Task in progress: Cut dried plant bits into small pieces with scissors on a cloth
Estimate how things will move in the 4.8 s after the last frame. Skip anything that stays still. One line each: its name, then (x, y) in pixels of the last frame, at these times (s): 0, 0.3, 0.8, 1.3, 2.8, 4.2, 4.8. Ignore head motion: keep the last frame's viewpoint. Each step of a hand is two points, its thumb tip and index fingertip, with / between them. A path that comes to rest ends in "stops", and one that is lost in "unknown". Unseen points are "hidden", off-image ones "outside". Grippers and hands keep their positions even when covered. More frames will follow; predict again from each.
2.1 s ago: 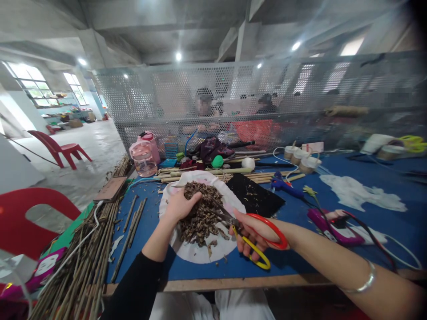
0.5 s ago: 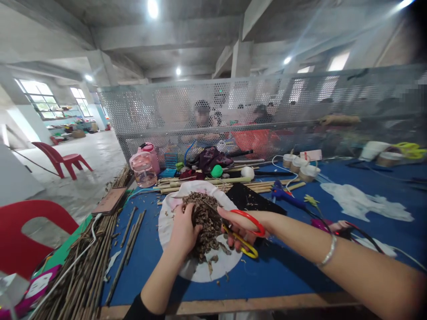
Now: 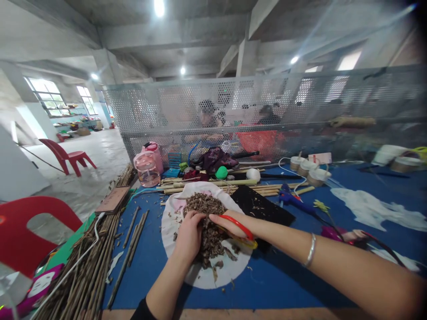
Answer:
scissors with red and yellow handles: (229, 229) (234, 232) (243, 244) hidden (233, 236) (231, 241) (231, 237)
left hand: (199, 226)/(208, 218) (198, 225)/(206, 215) (196, 222)/(193, 216) (198, 227)/(202, 226) (205, 216)/(198, 209) (208, 218)/(202, 218) (205, 216)/(201, 216)
right hand: (209, 217)/(225, 233) (214, 219)/(228, 237) (226, 220)/(235, 252) unknown

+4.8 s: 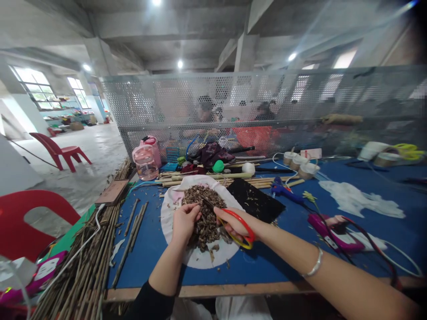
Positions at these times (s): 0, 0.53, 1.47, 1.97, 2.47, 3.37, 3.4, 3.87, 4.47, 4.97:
scissors with red and yellow handles: (227, 223) (229, 227) (236, 221) (240, 217) (240, 220) (234, 206) stops
left hand: (203, 205)/(199, 205) (201, 207)/(199, 203) (196, 201)/(194, 195) (198, 235)/(190, 212) (186, 218)/(192, 208) (224, 240)/(229, 238) (224, 239)/(228, 238) (227, 214)/(230, 217) (224, 216)/(226, 219) (201, 238)/(187, 214)

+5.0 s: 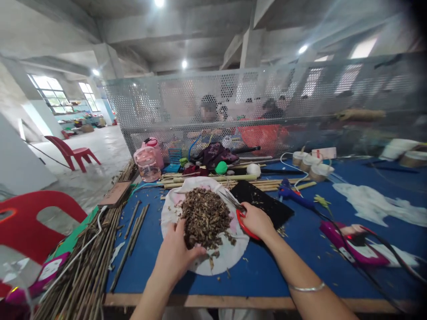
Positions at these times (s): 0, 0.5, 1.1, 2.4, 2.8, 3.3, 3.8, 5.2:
scissors with red and yellow handles: (240, 211) (239, 212) (241, 224) (231, 236) (227, 233) (230, 241) (225, 237) (232, 238)
left hand: (200, 244)/(186, 218) (188, 221)/(189, 210) (200, 202)/(199, 199) (201, 207)/(200, 204) (207, 213)/(199, 210) (201, 209)/(194, 208) (204, 212)/(195, 212) (201, 209)/(202, 209)
right hand: (240, 212)/(239, 208) (240, 213)/(239, 208) (226, 219)/(229, 218) (219, 226)/(227, 244) (212, 227)/(227, 241) (213, 240)/(223, 235) (210, 236)/(221, 238) (218, 219)/(218, 238)

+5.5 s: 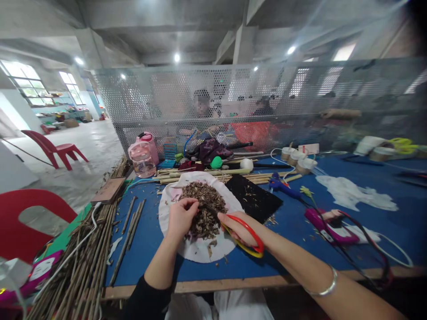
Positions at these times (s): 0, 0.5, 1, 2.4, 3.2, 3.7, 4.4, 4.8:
scissors with red and yellow handles: (231, 228) (230, 228) (227, 229) (240, 235) (240, 232) (244, 238) (219, 220) (227, 224)
left hand: (198, 203)/(199, 202) (200, 202)/(194, 202) (198, 203)/(197, 204) (199, 209)/(199, 204) (187, 208)/(192, 195) (187, 212)/(190, 197) (194, 211)/(198, 209) (192, 206)/(192, 199)
right hand: (217, 211)/(225, 232) (217, 209)/(219, 231) (214, 211)/(217, 232) (224, 209)/(225, 236) (224, 211)/(225, 236) (228, 214)/(229, 241) (202, 201)/(212, 225) (214, 207)/(219, 229)

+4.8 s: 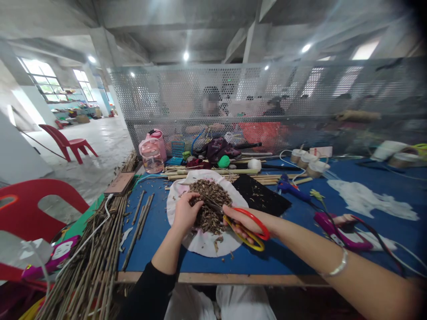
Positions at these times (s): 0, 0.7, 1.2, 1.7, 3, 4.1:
scissors with red and yellow handles: (235, 221) (265, 223) (246, 222) (236, 216) (232, 213) (260, 234)
left hand: (200, 202)/(200, 196) (217, 213)/(221, 195) (210, 202)/(208, 197) (205, 200)/(206, 197) (204, 209)/(207, 203) (206, 217)/(203, 198)
right hand: (223, 204)/(226, 226) (256, 203)/(251, 224) (232, 203)/(237, 228) (222, 199)/(228, 219) (220, 192)/(224, 220) (245, 212)/(248, 238)

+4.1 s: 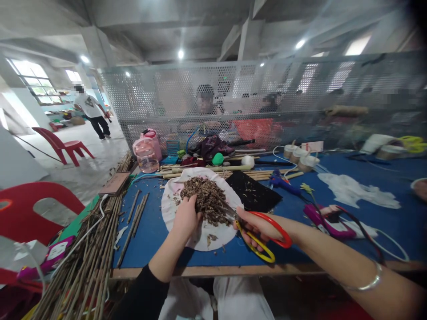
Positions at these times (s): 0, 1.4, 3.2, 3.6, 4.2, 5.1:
scissors with red and yellow handles: (248, 227) (242, 226) (224, 220) (223, 220) (237, 230) (228, 224)
left hand: (199, 213)/(197, 195) (196, 212)/(196, 191) (195, 208)/(200, 204) (191, 208)/(197, 203) (198, 201)/(192, 189) (194, 197)/(190, 194)
right hand: (235, 206)/(238, 231) (226, 205)/(229, 229) (214, 195)/(213, 227) (207, 203)/(213, 224) (219, 204)/(220, 231) (213, 202)/(215, 223)

